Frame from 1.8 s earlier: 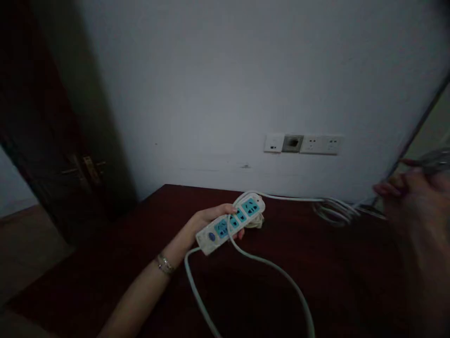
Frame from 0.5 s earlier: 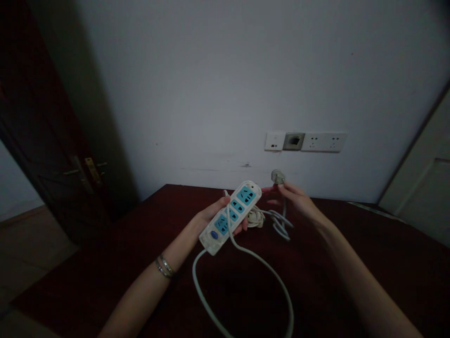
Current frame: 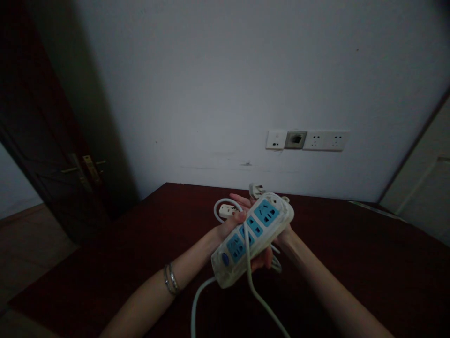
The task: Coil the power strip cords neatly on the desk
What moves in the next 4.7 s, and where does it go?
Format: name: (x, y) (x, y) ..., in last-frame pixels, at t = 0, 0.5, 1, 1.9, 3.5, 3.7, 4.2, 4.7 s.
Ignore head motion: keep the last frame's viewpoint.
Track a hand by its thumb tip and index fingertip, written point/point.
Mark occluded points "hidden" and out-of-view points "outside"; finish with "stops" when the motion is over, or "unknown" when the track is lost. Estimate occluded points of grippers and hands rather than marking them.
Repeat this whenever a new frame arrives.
white power strip with blue sockets and cord: (252, 238) (269, 259) (263, 248) (237, 223) (231, 204) (242, 212) (275, 290) (271, 238)
left hand: (248, 211)/(266, 257) (262, 224)/(289, 272) (262, 210)/(293, 251) (241, 204)/(256, 222) (227, 199)/(238, 201) (238, 205)/(246, 206) (265, 278)/(281, 272) (248, 222)/(265, 228)
right hand: (258, 195)/(234, 200) (252, 207)/(247, 217) (313, 180)/(311, 183) (388, 198)/(406, 202) unknown

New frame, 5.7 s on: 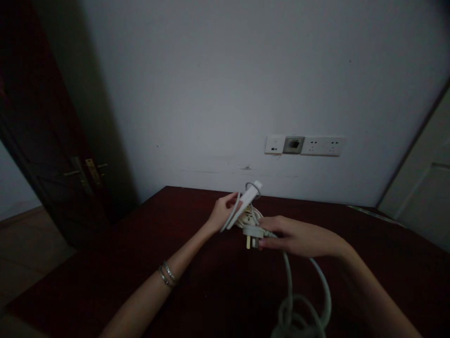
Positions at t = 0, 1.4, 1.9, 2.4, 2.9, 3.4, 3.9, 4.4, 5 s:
white power strip with blue sockets and cord: (243, 203) (240, 203) (243, 220) (246, 216) (249, 214) (248, 208) (251, 205) (251, 206) (269, 210)
left hand: (242, 205)/(242, 195) (236, 195)/(239, 199) (250, 212)/(246, 207) (246, 207)/(247, 207) (242, 214)/(250, 205) (238, 215)/(249, 201) (245, 220)/(247, 191) (252, 217)/(248, 200) (255, 235)/(265, 215)
right hand: (260, 246)/(260, 250) (283, 206)/(278, 205) (251, 209)/(245, 208) (257, 205)/(253, 207) (255, 209)/(252, 210) (259, 208)/(251, 209) (262, 212)/(253, 213) (268, 191)/(267, 201) (279, 187)/(281, 190)

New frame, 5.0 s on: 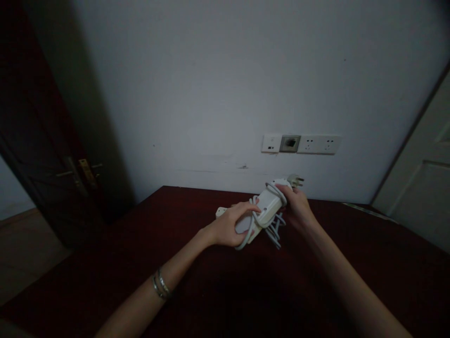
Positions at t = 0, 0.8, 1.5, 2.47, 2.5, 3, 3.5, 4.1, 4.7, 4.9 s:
white power strip with blue sockets and cord: (264, 208) (263, 199) (263, 208) (237, 232) (237, 233) (240, 241) (235, 249) (232, 249) (234, 246) (240, 239)
left hand: (251, 234)/(261, 213) (242, 200)/(244, 206) (238, 203)/(239, 206) (224, 211)/(226, 213) (224, 211)/(226, 213) (226, 214)/(228, 216) (223, 220)/(224, 221) (222, 222)/(222, 223) (224, 218)/(221, 223) (229, 216)/(226, 223)
right hand: (275, 185)/(277, 189) (277, 185)/(281, 183) (297, 181)/(295, 188) (263, 239)/(247, 228) (262, 241)/(246, 229) (258, 249)/(249, 240) (251, 266)/(246, 251) (241, 254)/(240, 246) (240, 238)/(241, 233) (245, 227)/(247, 223)

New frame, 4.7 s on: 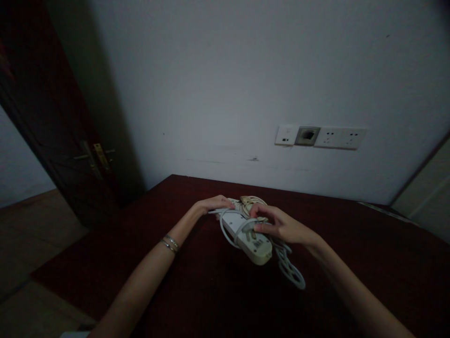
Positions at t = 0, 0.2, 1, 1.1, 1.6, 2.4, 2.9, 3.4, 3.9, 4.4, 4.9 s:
white power strip with blue sockets and cord: (245, 236) (252, 230) (254, 219) (255, 219) (264, 230) (293, 244) (276, 228) (281, 216) (290, 220) (268, 208) (261, 211)
left hand: (234, 208)/(231, 213) (240, 207)/(236, 213) (237, 197)/(235, 199) (238, 197)/(236, 198) (253, 213)/(248, 204) (263, 216)/(264, 215) (266, 230)/(277, 216) (280, 230)/(287, 227) (278, 232)/(287, 228) (262, 209)/(275, 204) (261, 202)/(264, 185)
right hand: (254, 228)/(255, 224) (259, 218)/(261, 215) (265, 213)/(268, 213) (266, 210)/(270, 212) (273, 199)/(284, 192) (315, 172)/(323, 178) (289, 186)/(299, 185) (290, 191)/(288, 172) (284, 195)/(282, 180) (276, 188)/(281, 180) (276, 187)/(281, 182)

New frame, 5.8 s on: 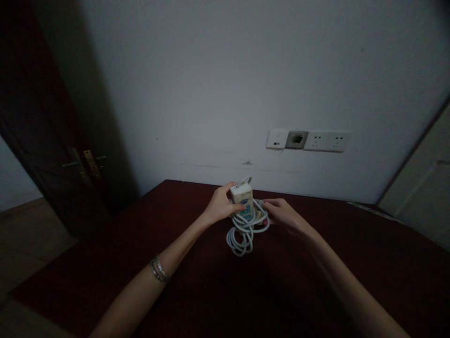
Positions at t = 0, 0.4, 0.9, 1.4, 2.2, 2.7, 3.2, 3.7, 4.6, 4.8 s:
white power strip with blue sockets and cord: (246, 210) (247, 211) (246, 206) (252, 208) (255, 216) (246, 230) (251, 223) (250, 218) (251, 214) (253, 221)
left hand: (246, 208)/(243, 190) (245, 210)/(242, 191) (244, 206)/(237, 189) (248, 210)/(244, 191) (249, 220)/(252, 197) (237, 222)/(246, 198) (234, 217)/(237, 195) (234, 216)/(233, 195) (245, 202)/(240, 189) (241, 204)/(241, 191)
right hand: (257, 204)/(254, 209) (263, 207)/(261, 214) (264, 198)/(259, 194) (270, 198)/(266, 205) (271, 216)/(273, 219) (270, 226)/(273, 237) (271, 215)/(266, 223) (267, 209)/(258, 213) (260, 202)/(262, 190) (258, 203)/(259, 189)

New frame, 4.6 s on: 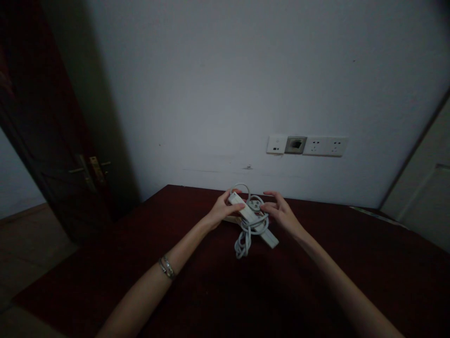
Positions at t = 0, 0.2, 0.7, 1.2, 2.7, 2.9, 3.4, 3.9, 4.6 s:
white power strip with blue sockets and cord: (252, 219) (254, 226) (252, 225) (251, 224) (249, 229) (248, 228) (254, 235) (246, 220) (265, 214)
left hand: (246, 207)/(241, 194) (242, 209)/(242, 195) (248, 210)/(246, 203) (249, 211)/(245, 203) (256, 206)/(247, 201) (258, 207)/(246, 202) (256, 207)/(248, 204) (245, 196)/(240, 199) (216, 209)/(213, 207)
right hand: (260, 206)/(263, 195) (259, 207)/(259, 194) (255, 215)/(252, 200) (254, 214)/(254, 205) (256, 188)/(264, 187) (256, 186)/(263, 186) (250, 196)/(247, 198) (247, 237)/(246, 212) (270, 218)/(268, 213)

